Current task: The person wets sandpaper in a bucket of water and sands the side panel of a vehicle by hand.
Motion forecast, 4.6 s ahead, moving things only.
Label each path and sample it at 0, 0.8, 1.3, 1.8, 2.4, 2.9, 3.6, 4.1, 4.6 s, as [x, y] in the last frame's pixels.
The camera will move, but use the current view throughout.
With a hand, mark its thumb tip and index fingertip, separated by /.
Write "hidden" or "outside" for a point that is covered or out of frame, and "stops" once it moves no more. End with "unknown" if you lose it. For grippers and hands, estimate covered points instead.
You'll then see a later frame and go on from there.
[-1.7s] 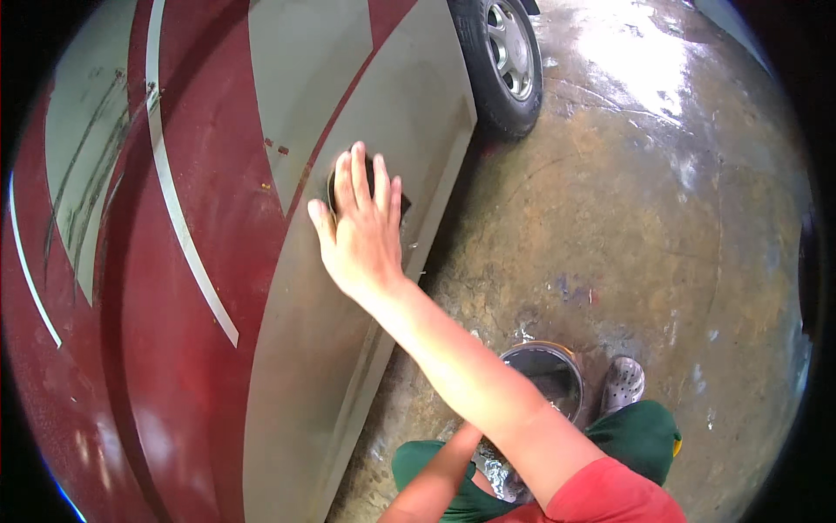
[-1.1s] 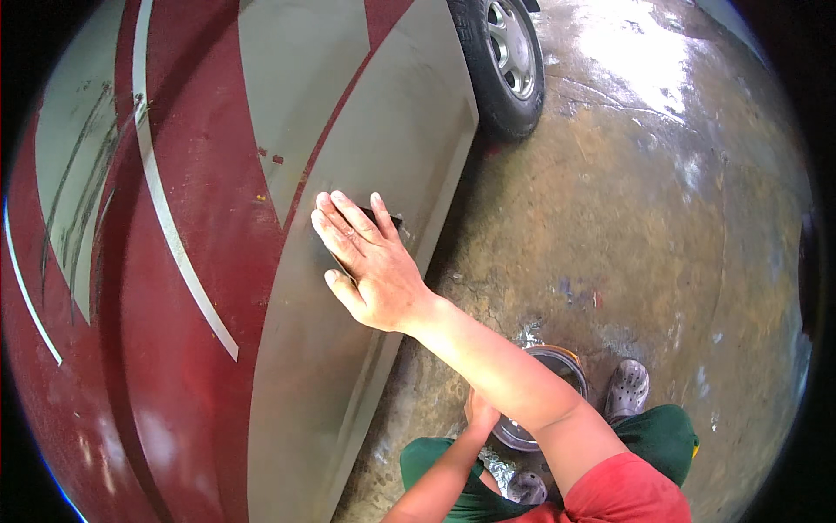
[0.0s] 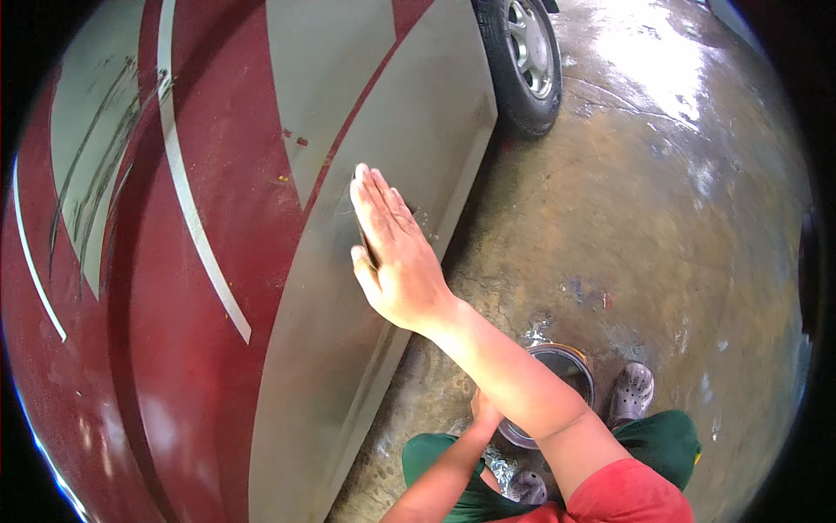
black sandpaper with yellow backing: [379, 235] [317, 350] [340, 306] [382, 266] [434, 208] [315, 327] [381, 341] [364, 381] [362, 381]
left hand: [514, 385]/[500, 371] [508, 370]/[487, 354] [508, 374]/[486, 356] [509, 377]/[486, 357] [521, 382]/[506, 359] [507, 369]/[487, 354] [512, 367]/[488, 351] [517, 366]/[494, 350] [511, 367]/[486, 352]
right hand: [349, 254]/[350, 185] [275, 388]/[258, 330] [301, 336]/[305, 276] [343, 270]/[379, 220] [401, 198]/[442, 174] [278, 376]/[274, 317] [345, 368]/[354, 320] [336, 415]/[323, 383] [331, 413]/[319, 377]

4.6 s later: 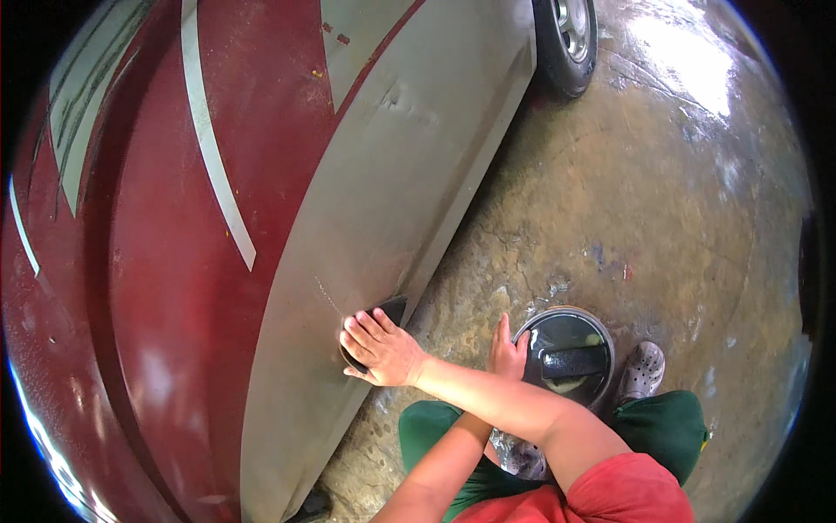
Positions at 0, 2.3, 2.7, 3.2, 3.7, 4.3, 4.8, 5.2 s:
black sandpaper with yellow backing: [374, 329] [457, 125] [429, 182] [417, 133] [427, 92] [474, 41] [418, 255] [567, 344]
left hand: [526, 329]/[501, 310] [509, 347]/[516, 336] [520, 338]/[503, 319] [515, 343]/[501, 323] [505, 348]/[503, 336] [513, 350]/[504, 338] [546, 316]/[547, 290] [548, 301]/[547, 289]
right hand: [336, 365]/[326, 323] [435, 105]/[469, 89] [385, 183]/[433, 130] [351, 153]/[388, 82] [343, 110]/[376, 39] [386, 38]/outside [410, 254]/[407, 203] [543, 306]/[548, 297]

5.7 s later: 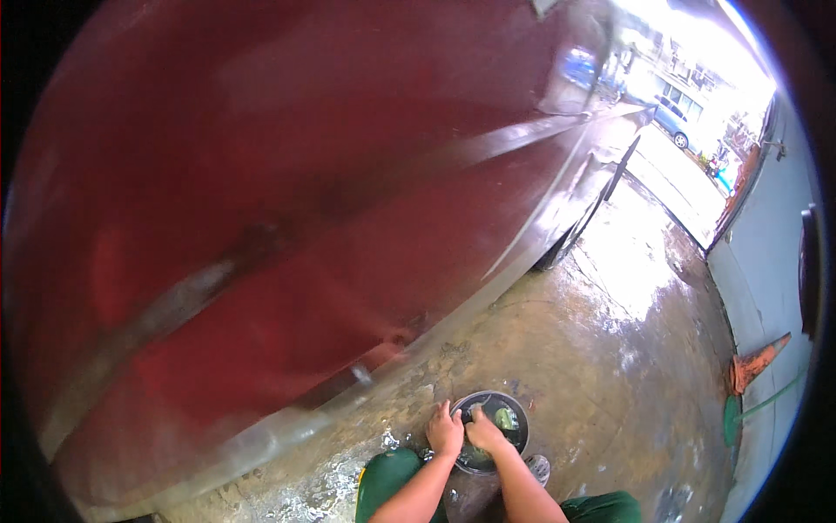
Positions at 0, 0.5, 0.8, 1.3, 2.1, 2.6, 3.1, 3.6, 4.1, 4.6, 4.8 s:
black sandpaper with yellow backing: [478, 429] [596, 215] [612, 152] [613, 146] [581, 155] [526, 204] [569, 183] [597, 169] [598, 158] [564, 201] [561, 213]
left hand: [460, 413]/[447, 405] [450, 415]/[430, 412] [452, 411]/[433, 409] [446, 413]/[429, 410] [442, 412]/[427, 409] stops
right hand: [466, 424]/[477, 410] [582, 217]/[577, 213] [605, 138]/[612, 125] [601, 129]/[616, 121] [560, 147]/[591, 130] [481, 207]/[532, 146] [520, 195]/[562, 141] [562, 159]/[595, 132] [587, 149]/[610, 139] [557, 183]/[582, 164] [554, 202]/[580, 182]

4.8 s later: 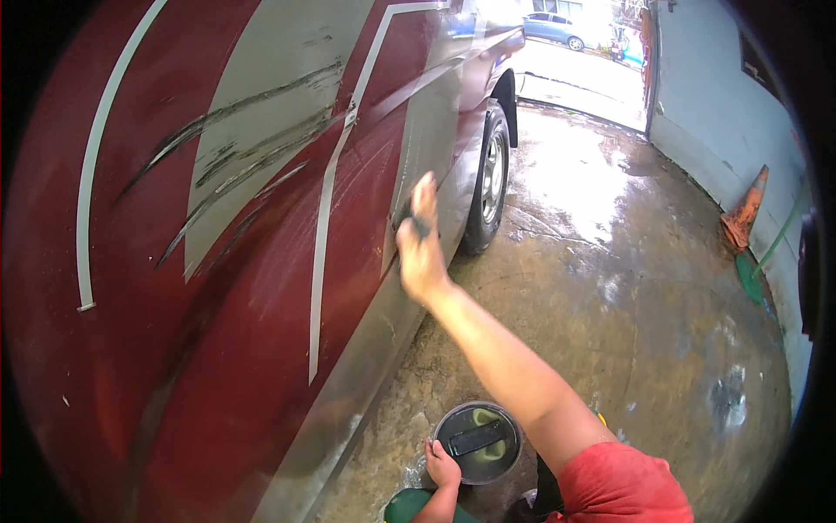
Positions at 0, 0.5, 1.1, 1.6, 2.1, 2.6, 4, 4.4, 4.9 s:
black sandpaper with yellow backing: [419, 226] [450, 208] [414, 249] [399, 253] [407, 235] [371, 343] [462, 166] [450, 183] [409, 374]
right hand: [403, 222]/[427, 180] [432, 190]/[454, 170] [414, 232]/[440, 208] [396, 228]/[427, 199] [399, 227]/[422, 185] [366, 335]/[395, 284] [433, 177]/[455, 148] [435, 177]/[458, 145] [390, 387]/[388, 338]

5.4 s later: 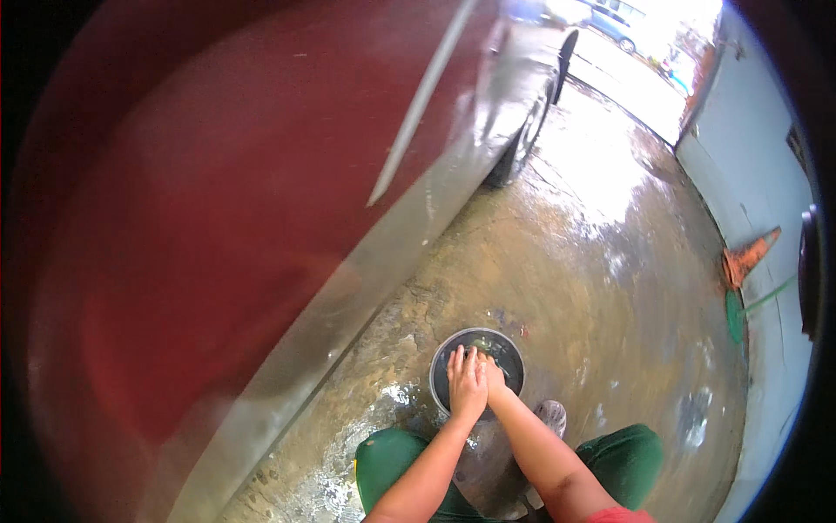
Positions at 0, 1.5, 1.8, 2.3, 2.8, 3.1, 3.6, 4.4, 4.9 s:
black sandpaper with yellow backing: hidden [471, 388] [462, 390] [494, 167] [481, 96] [479, 98] [444, 122] [416, 169] [432, 139]
left hand: [476, 363]/[463, 345] [474, 399]/[462, 372] [475, 388]/[456, 381] [486, 196]/[497, 117] [484, 121]/[509, 83] [488, 117]/[508, 76] [450, 162]/[472, 98] [424, 193]/[443, 117] [438, 150]/[434, 89]
right hand: [461, 367]/[467, 353] [455, 342]/[444, 331] [440, 354]/[431, 352] [453, 311]/[444, 308] [465, 280]/[460, 280] [470, 283]/[463, 280] [466, 285]/[458, 280] [466, 280]/[458, 276] [469, 279]/[458, 273]

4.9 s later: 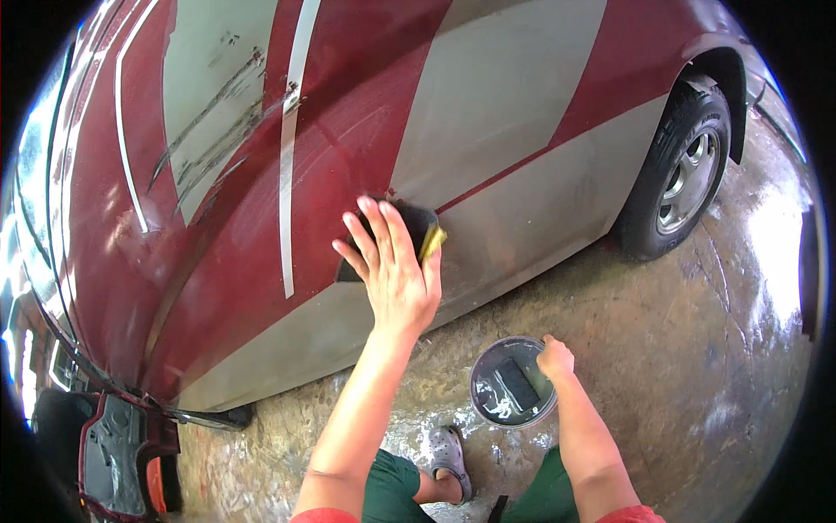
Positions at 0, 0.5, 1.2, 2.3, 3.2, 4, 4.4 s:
black sandpaper with yellow backing: [389, 242] [442, 169] [399, 179] [321, 190] [271, 193] [332, 105] [358, 109]
left hand: [430, 241]/[380, 199] [477, 200]/[482, 124] [416, 214]/[447, 146] [371, 210]/[371, 141] [326, 207]/[307, 140] [383, 149]/[370, 71] [409, 150]/[401, 68]

